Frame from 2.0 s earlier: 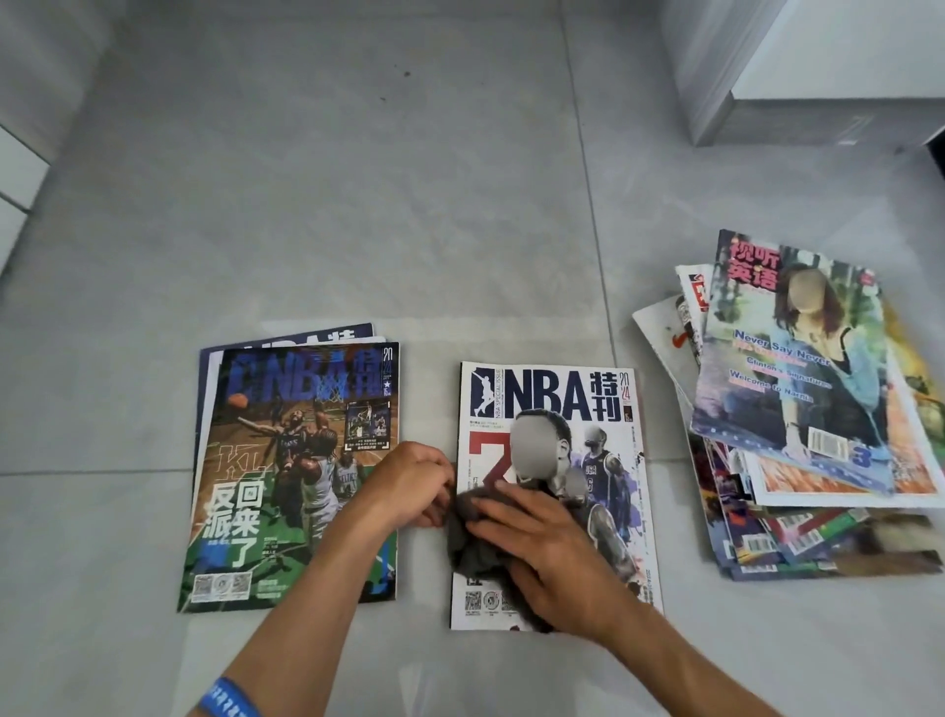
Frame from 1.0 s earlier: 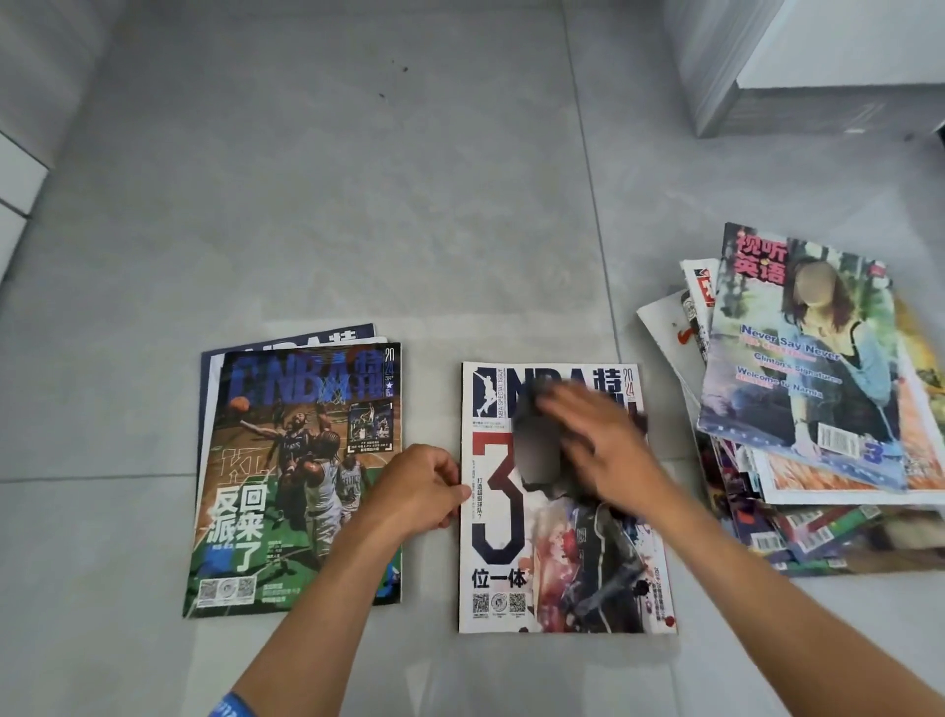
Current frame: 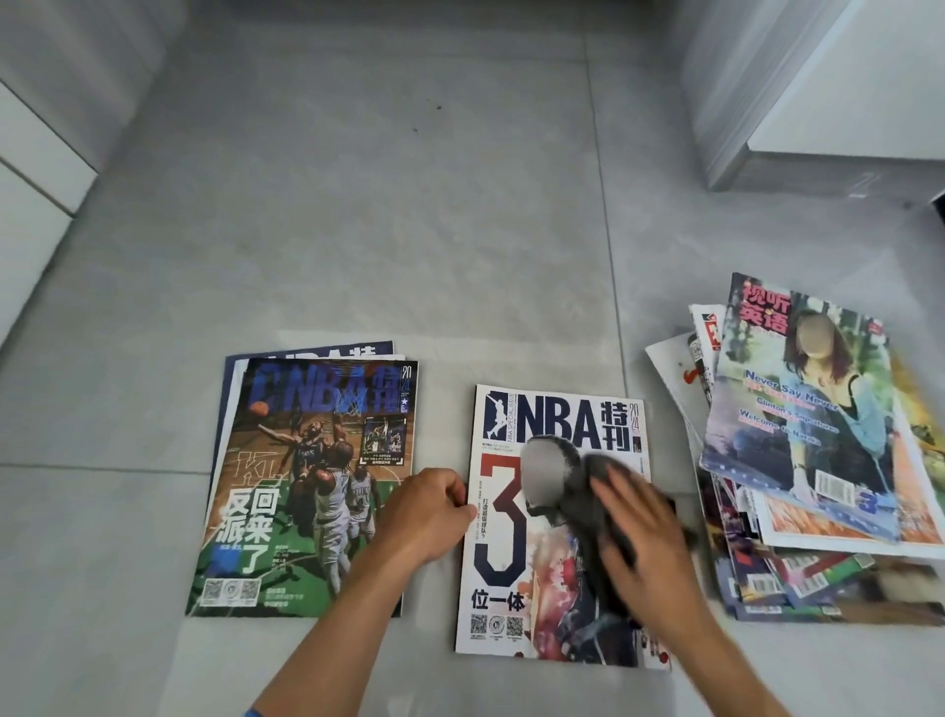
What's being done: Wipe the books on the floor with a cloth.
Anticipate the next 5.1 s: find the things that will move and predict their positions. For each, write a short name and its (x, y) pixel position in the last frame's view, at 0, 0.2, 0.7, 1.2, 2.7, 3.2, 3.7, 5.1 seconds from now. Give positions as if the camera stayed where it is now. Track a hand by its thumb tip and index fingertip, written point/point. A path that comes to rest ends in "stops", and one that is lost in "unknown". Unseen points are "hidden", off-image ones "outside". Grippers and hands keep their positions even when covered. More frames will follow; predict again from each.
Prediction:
gray and yellow cloth: (602, 517) (580, 616) (587, 381) (598, 441) (732, 438) (692, 413) (739, 441) (613, 403)
NBA magazine with big 3 cover and Clippers player on the reverse: (560, 522) (566, 529) (552, 525) (570, 569) (525, 467) (614, 468) (568, 515) (566, 525)
left hand: (475, 507)/(467, 507) (526, 592)/(527, 530) (503, 506)/(503, 481) (505, 521)/(504, 499) (441, 430)/(432, 463) (628, 615)/(625, 489) (489, 503)/(481, 476) (495, 514)/(489, 520)
right hand: (604, 552)/(596, 489) (571, 674)/(559, 592) (600, 402)/(595, 333) (612, 462)/(590, 430) (713, 444)/(740, 404) (626, 442)/(608, 419) (697, 463)/(727, 432) (620, 432)/(633, 396)

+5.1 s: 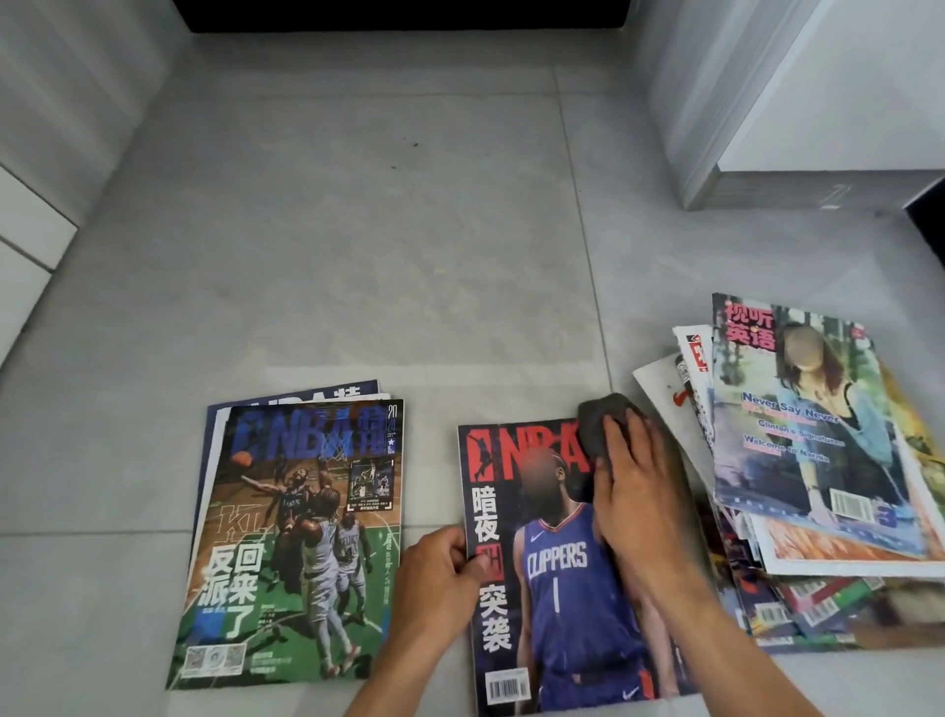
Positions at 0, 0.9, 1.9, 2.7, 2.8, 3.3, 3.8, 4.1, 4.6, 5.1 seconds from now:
gray and yellow cloth: (605, 432) (498, 498) (539, 585) (641, 588) (639, 539) (604, 454) (648, 495) (673, 540) (705, 425) (592, 428)
NBA magazine with big 3 cover and Clippers player on the reverse: (564, 565) (565, 563) (567, 560) (530, 564) (522, 591) (542, 644) (521, 641) (510, 637) (494, 602) (538, 635)
left hand: (491, 556)/(484, 564) (472, 553)/(484, 563) (474, 549)/(479, 567) (486, 552)/(474, 528) (486, 563)/(470, 537) (509, 606)/(514, 586) (483, 600)/(488, 576) (480, 595)/(488, 568) (475, 550)/(488, 532) (534, 569)/(560, 570)
right hand: (614, 462)/(625, 424) (538, 525)/(517, 488) (569, 620)/(551, 564) (622, 592)/(642, 530) (622, 549)/(646, 493) (600, 462)/(572, 410) (623, 494)/(598, 454) (639, 483)/(620, 439) (692, 452)/(720, 408) (593, 495)/(596, 443)

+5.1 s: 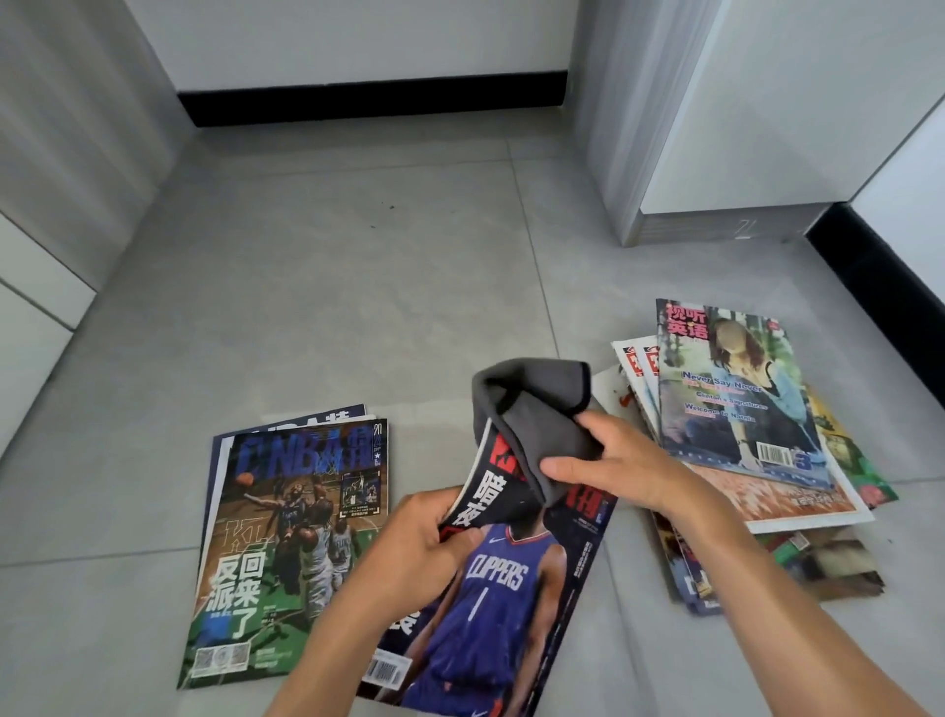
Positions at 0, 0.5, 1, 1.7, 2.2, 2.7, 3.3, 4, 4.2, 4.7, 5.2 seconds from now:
gray and yellow cloth: (534, 414) (632, 357) (461, 482) (570, 516) (523, 505) (511, 500) (548, 539) (557, 573) (566, 557) (579, 483) (586, 582)
NBA magazine with big 3 cover and Clippers player on the reverse: (495, 577) (462, 517) (471, 463) (481, 569) (494, 590) (502, 595) (463, 567) (420, 521) (433, 531) (437, 515) (435, 492)
left hand: (492, 528)/(509, 521) (446, 477)/(470, 453) (436, 486)/(437, 435) (408, 477)/(407, 459) (437, 477)/(438, 470) (451, 484)/(453, 478) (396, 469)/(400, 461) (356, 485)/(346, 469) (367, 520)/(357, 490) (355, 513)/(344, 476) (358, 499)/(344, 465)
right hand: (537, 465)/(541, 428) (618, 357)/(626, 376) (479, 594)/(464, 511) (578, 582)/(550, 508) (569, 549)/(525, 512) (553, 538)/(507, 505) (580, 573)/(535, 543) (562, 548)/(526, 521) (569, 523)/(539, 486) (572, 466)/(555, 430) (568, 517)/(562, 500)

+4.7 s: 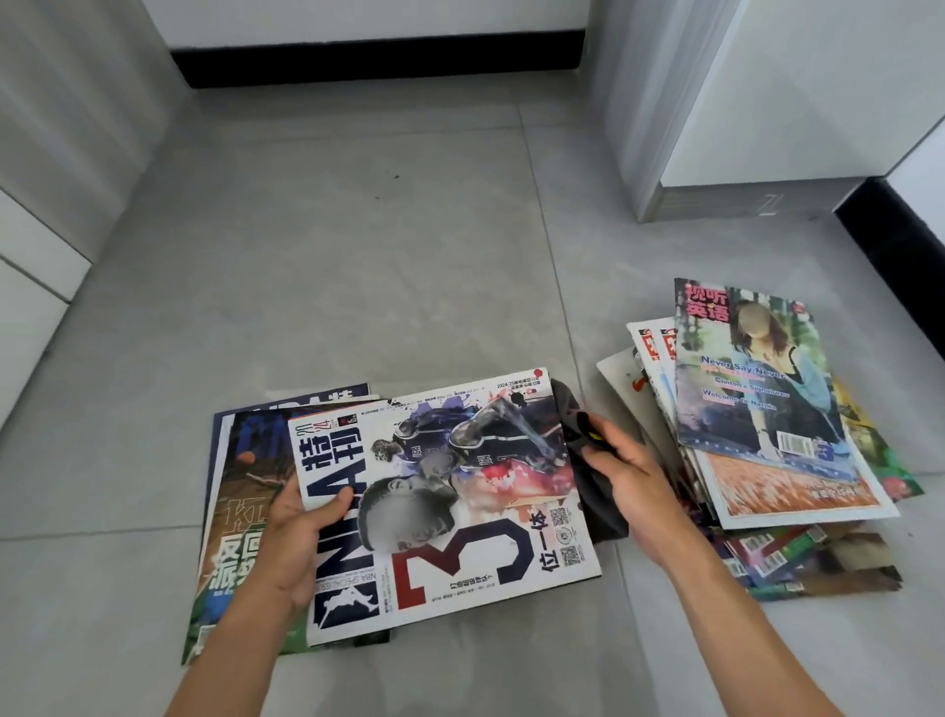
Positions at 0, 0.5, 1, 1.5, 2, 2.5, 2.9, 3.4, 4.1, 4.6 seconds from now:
gray and yellow cloth: (588, 470) (594, 573) (716, 491) (705, 524) (502, 607) (499, 600) (500, 604) (560, 510) (526, 513) (526, 493)
NBA magazine with big 3 cover and Clippers player on the reverse: (440, 503) (438, 480) (683, 312) (764, 385) (744, 389) stops
NBA magazine with green and brown court cover: (292, 528) (292, 528) (292, 528) (292, 528) (292, 528) (295, 527) (331, 514) (506, 515) stops
left hand: (355, 498)/(344, 459) (359, 484)/(344, 449) (363, 431)/(408, 434) (424, 472)/(443, 470) (300, 538)/(235, 520) (300, 538)/(210, 541) (286, 517)/(271, 509) (447, 492)/(434, 478) (502, 486)/(488, 462) (503, 449)/(506, 417)
right hand: (580, 453)/(564, 415) (577, 506)/(570, 488) (751, 434)/(729, 416) (764, 462)/(720, 465) (517, 565)/(503, 559) (513, 572)/(504, 566) (515, 590)/(509, 544) (597, 466)/(570, 467) (555, 508)/(555, 485) (579, 492)/(562, 457)

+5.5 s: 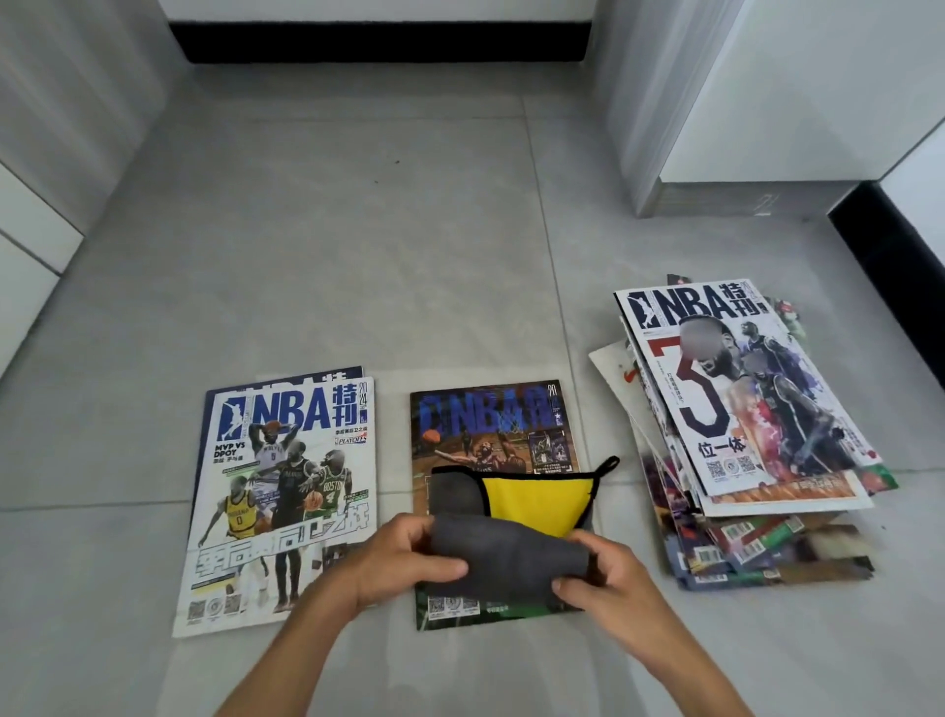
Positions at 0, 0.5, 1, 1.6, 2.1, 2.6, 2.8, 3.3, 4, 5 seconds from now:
gray and yellow cloth: (509, 540) (517, 586) (471, 446) (459, 468) (485, 525) (503, 510) (510, 508) (514, 512) (517, 525) (511, 507)
left hand: (471, 549)/(474, 558) (489, 553)/(479, 540) (412, 468)/(429, 417) (454, 540)/(471, 537) (402, 615)/(413, 601) (399, 540)/(412, 510) (417, 529)/(432, 514) (417, 525)/(417, 518) (452, 643)/(471, 594) (478, 522)/(484, 471)
right hand: (542, 583)/(545, 577) (576, 538)/(571, 522) (541, 470)/(524, 425) (568, 541)/(538, 555) (571, 600)/(567, 577) (604, 572)/(630, 573) (600, 549)/(626, 562) (634, 565)/(652, 575) (616, 637)/(606, 608) (565, 507)/(567, 487)

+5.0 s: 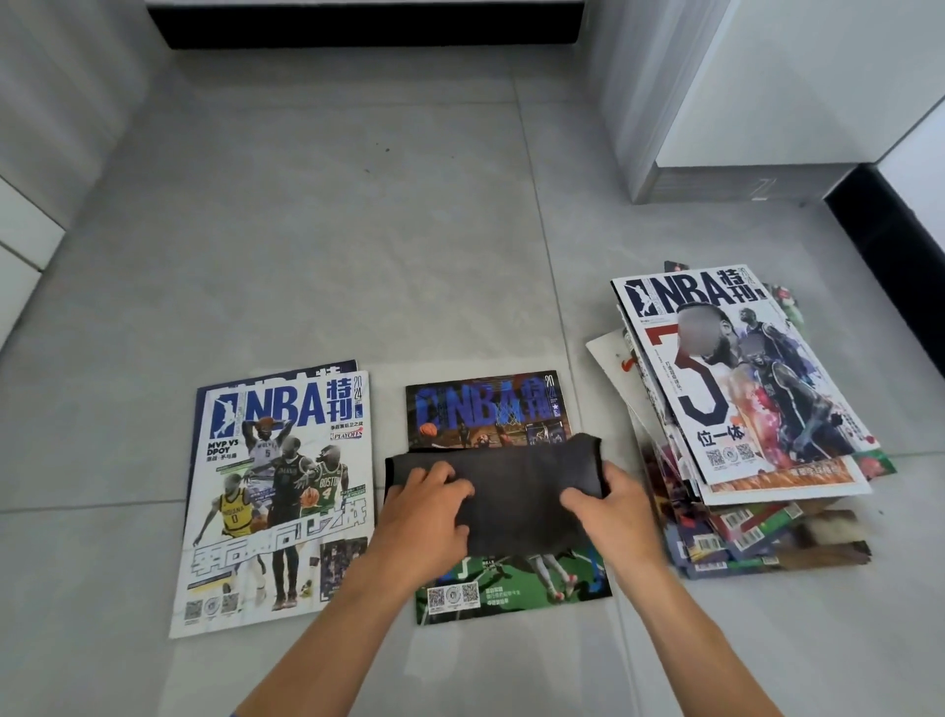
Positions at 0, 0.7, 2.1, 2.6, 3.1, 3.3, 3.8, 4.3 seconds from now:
gray and yellow cloth: (509, 498) (512, 496) (518, 462) (494, 482) (492, 455) (465, 440) (445, 407) (454, 396)
left hand: (476, 514)/(481, 463) (480, 487)/(498, 433) (527, 487)/(518, 466) (475, 512)/(457, 500) (446, 511)/(439, 476) (446, 514)/(440, 477) (450, 523)/(436, 476) (438, 535)/(437, 505)
right hand: (564, 497)/(565, 477) (538, 495)/(543, 427) (570, 450)/(585, 441) (511, 490)/(519, 453) (503, 481)/(503, 446) (459, 468)/(480, 445) (432, 447)/(429, 406) (427, 429)/(428, 392)

